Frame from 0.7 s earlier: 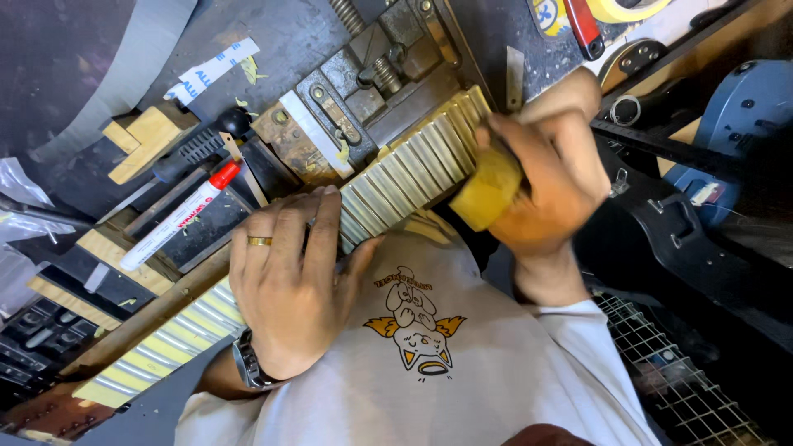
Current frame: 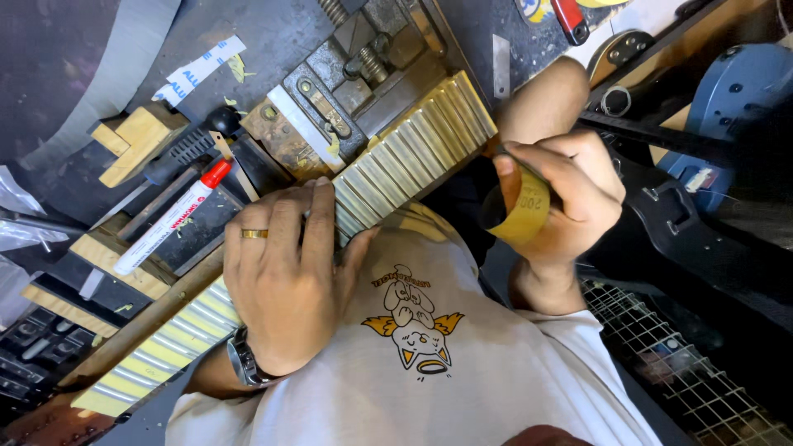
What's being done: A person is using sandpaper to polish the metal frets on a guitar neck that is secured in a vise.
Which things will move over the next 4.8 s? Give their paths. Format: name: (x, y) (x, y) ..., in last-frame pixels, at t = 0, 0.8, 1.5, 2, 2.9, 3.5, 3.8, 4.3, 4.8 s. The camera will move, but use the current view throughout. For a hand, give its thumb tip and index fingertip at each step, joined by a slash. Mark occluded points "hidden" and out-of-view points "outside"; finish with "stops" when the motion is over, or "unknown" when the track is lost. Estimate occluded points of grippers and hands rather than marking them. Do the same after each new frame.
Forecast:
yellow sandpaper strip: (523, 207) (499, 200) (486, 177) (484, 191) (447, 132) (485, 193) (495, 202) (501, 191) (434, 139)
right hand: (502, 149)/(509, 145) (490, 140)/(494, 133) (464, 126)/(472, 116) (473, 134)/(483, 124) (444, 74)/(442, 67) (474, 135)/(484, 128) (484, 153)/(489, 144) (495, 139)/(504, 136) (492, 130)/(454, 79)

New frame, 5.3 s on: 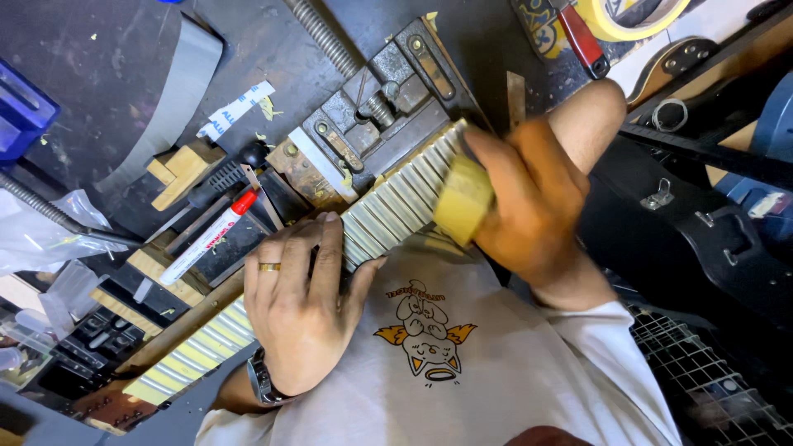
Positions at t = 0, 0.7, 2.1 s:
yellow sandpaper strip: (462, 197) (438, 171) (533, 259)
right hand: (450, 158)/(465, 136) (459, 126)/(450, 110) (512, 212)/(521, 206)

